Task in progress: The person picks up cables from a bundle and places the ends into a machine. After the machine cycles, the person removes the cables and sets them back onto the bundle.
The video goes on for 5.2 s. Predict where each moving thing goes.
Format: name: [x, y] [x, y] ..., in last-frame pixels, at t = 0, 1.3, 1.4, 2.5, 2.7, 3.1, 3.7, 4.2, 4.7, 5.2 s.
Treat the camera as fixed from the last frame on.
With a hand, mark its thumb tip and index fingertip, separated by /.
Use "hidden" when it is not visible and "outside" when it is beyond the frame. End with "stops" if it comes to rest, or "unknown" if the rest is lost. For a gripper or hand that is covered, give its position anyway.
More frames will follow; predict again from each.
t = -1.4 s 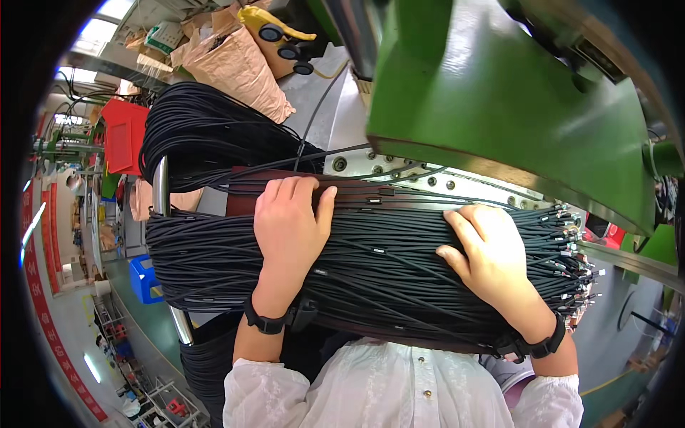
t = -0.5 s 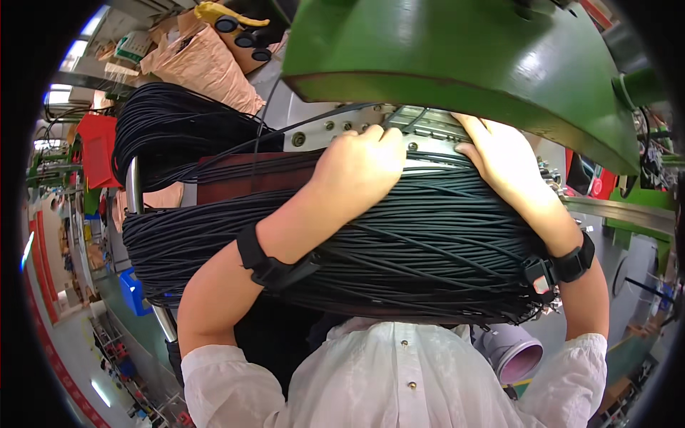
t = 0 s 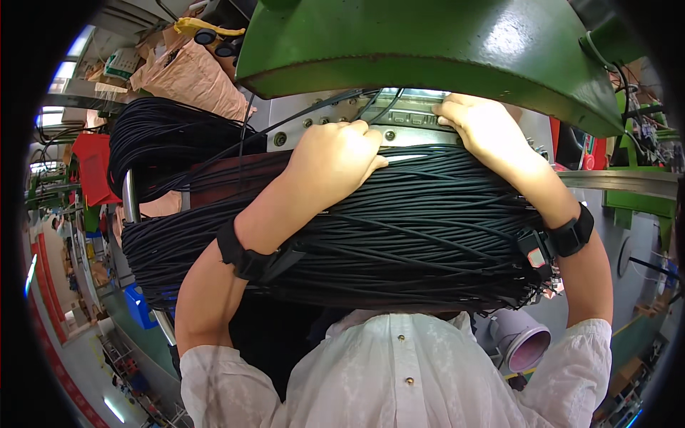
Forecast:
bunch of black cables: [401, 154] [297, 269] [304, 283] [363, 285] [363, 280] [371, 280] [381, 274] [381, 274] [388, 276] [402, 277]
slotted metal fixture bar: [412, 112] hidden hidden [405, 155] stops
left hand: [380, 166]/[370, 147] [468, 324]/[471, 305] [449, 272]/[464, 279] [357, 204]/[394, 199] [364, 202]/[404, 209] [377, 192]/[416, 196] [381, 192]/[410, 201] [375, 167]/[408, 172] [392, 179]/[414, 199] [427, 229]/[418, 236]
right hand: [445, 119]/[442, 114] [461, 249]/[459, 235] [445, 226]/[433, 206] [407, 170]/[392, 161] [406, 179]/[397, 167] [419, 159]/[418, 148] [422, 160]/[420, 150] [446, 148]/[446, 136] [444, 159]/[443, 152] [458, 149]/[461, 139]

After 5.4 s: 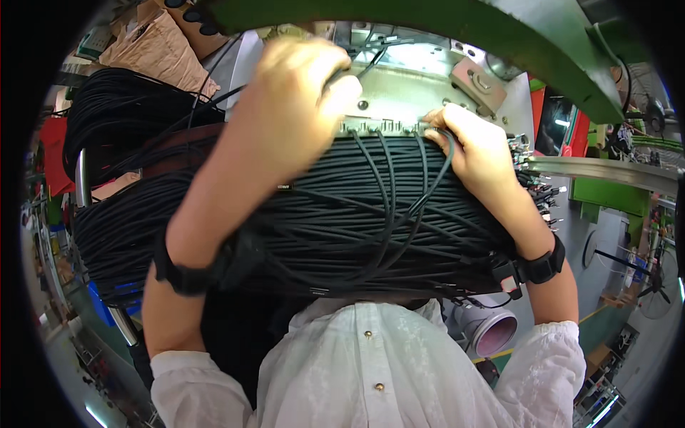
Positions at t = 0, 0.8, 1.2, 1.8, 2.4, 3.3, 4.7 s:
bunch of black cables: [233, 98] [320, 99] [344, 126] [88, 113] [193, 105] stops
bunch of black cables: [369, 267] [369, 267] [369, 267] [369, 267] [379, 243] [346, 170] [332, 171]
slotted metal fixture bar: [375, 127] [375, 127] [375, 127] [375, 127] [387, 98] [410, 33] [395, 37]
slotted metal fixture bar: hidden [419, 30] [413, 56] [379, 74] stops
left hand: [349, 84]/[340, 57] [395, 41]/[389, 68] [404, 73]/[398, 91] unknown
right hand: [434, 131]/[435, 122] [464, 62]/[470, 54] [442, 58]/[436, 62] [412, 84]/[409, 75] [424, 97]/[411, 91] [442, 58]/[444, 43] [463, 282]/[469, 267]

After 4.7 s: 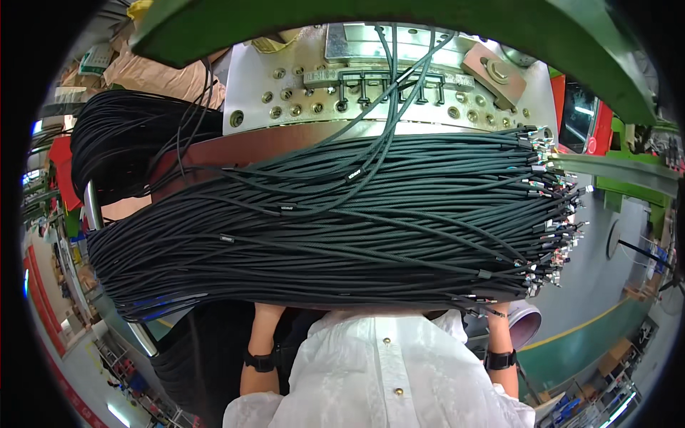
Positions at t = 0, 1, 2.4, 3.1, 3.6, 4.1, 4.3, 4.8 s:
bunch of black cables: hidden [476, 179] [421, 254] [371, 256] [379, 233] [401, 259] [394, 280] [399, 280]
slotted metal fixture bar: [387, 78] hidden [433, 127] [424, 153] stops
right hand: [486, 281]/[492, 266] [489, 140]/[478, 118] [456, 143]/[452, 119] [443, 153]/[434, 140] [418, 149]/[414, 134] [431, 136]/[433, 128] [432, 160]/[431, 151] [432, 160]/[431, 154]

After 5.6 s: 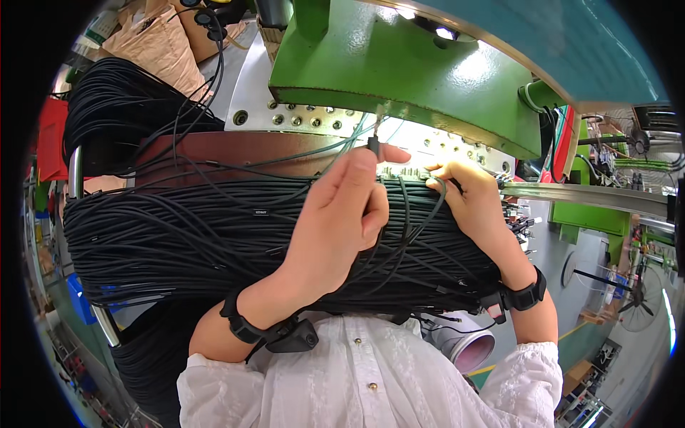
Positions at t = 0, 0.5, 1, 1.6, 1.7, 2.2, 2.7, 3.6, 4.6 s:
bunch of black cables: [300, 180] [300, 180] [300, 180] [345, 167] [344, 175] [380, 166] [179, 125] [166, 136] [166, 136]
bunch of black cables: [380, 267] [380, 274] [392, 270] [366, 278] [366, 278] [366, 278] [366, 278] [334, 172] [328, 167]
slotted metal fixture bar: hidden hidden hidden [411, 58] [411, 58] [385, 67] [397, 112] stops
slotted metal fixture bar: [401, 172] [401, 172] [401, 172] [401, 172] [401, 172] [401, 172] [389, 173] [408, 64] [406, 58]
left hand: [361, 156]/[403, 163] [403, 191]/[412, 220] [437, 238]/[412, 241] [418, 99]/[427, 117] [419, 99]/[429, 120] [405, 158]/[399, 200] [158, 73]/[177, 80] [396, 58]/[396, 57] [361, 56]/[358, 47]
right hand: [437, 180]/[437, 175] [431, 180]/[434, 172] [449, 178]/[450, 172] [453, 166]/[448, 156] [466, 91]/[465, 76] [417, 81]/[415, 88] [408, 175]/[405, 159] [441, 87]/[445, 74] [436, 90]/[450, 65]

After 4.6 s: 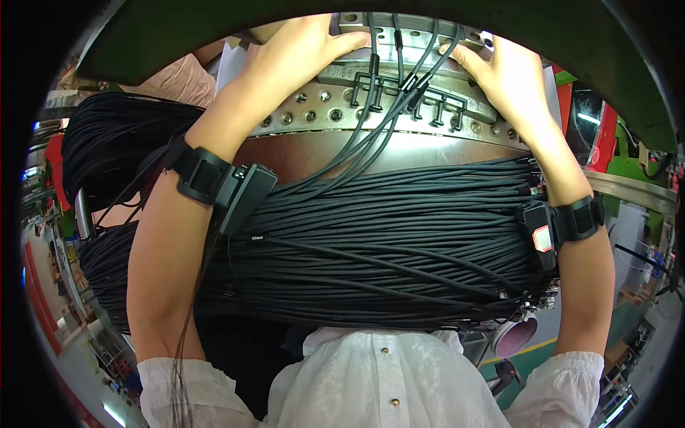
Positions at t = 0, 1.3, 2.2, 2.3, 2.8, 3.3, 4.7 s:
bunch of black cables: hidden hidden hidden hidden [393, 165] [459, 189] [374, 314]
slotted metal fixture bar: [407, 86] [407, 86] [412, 98] [402, 105] hidden hidden [398, 168]
left hand: [349, 24]/[344, 14] [283, 292]/[277, 278] [480, 263]/[476, 186] [416, 212]/[390, 156] [352, 179]/[342, 168] [533, 205]/[506, 221] [397, 245]/[410, 274]
right hand: [456, 52]/[467, 20] [502, 281]/[507, 269] [458, 148]/[451, 125] [430, 133]/[420, 105] [498, 162]/[497, 156] [584, 268]/[585, 252] [419, 236]/[415, 227]

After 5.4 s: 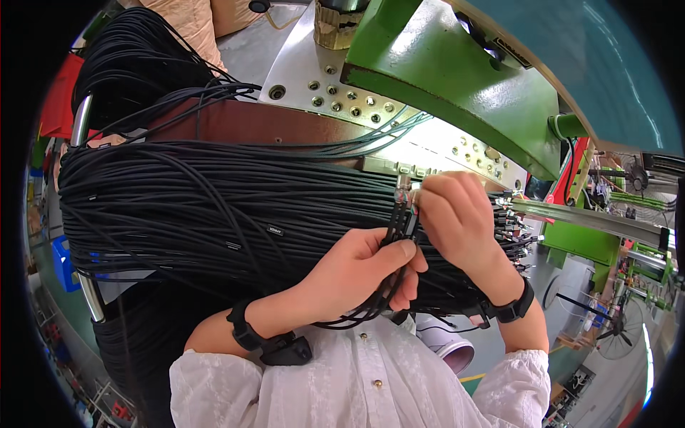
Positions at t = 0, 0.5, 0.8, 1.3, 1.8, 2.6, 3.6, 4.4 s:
bunch of black cables: [348, 147] [348, 147] [348, 147] [348, 147] [348, 147] [348, 147] [401, 140] [129, 90]
bunch of black cables: [380, 294] [376, 286] [375, 286] [380, 289] [388, 291] [407, 291] [390, 283] [390, 283]
slotted metal fixture bar: hidden hidden hidden hidden hidden hidden [450, 59] [409, 109]
left hand: [410, 245]/[415, 272] [385, 195]/[404, 212] [411, 208]/[414, 239] [411, 238]/[411, 267] [421, 208]/[439, 236] [446, 232]/[442, 272] [453, 89]/[457, 115] unknown
right hand: [421, 207]/[418, 196] [419, 186]/[409, 174] [418, 214]/[422, 192] [442, 188]/[443, 181] [426, 179]/[425, 173] [445, 181]/[445, 172] [488, 102]/[488, 97] [430, 132]/[433, 113]

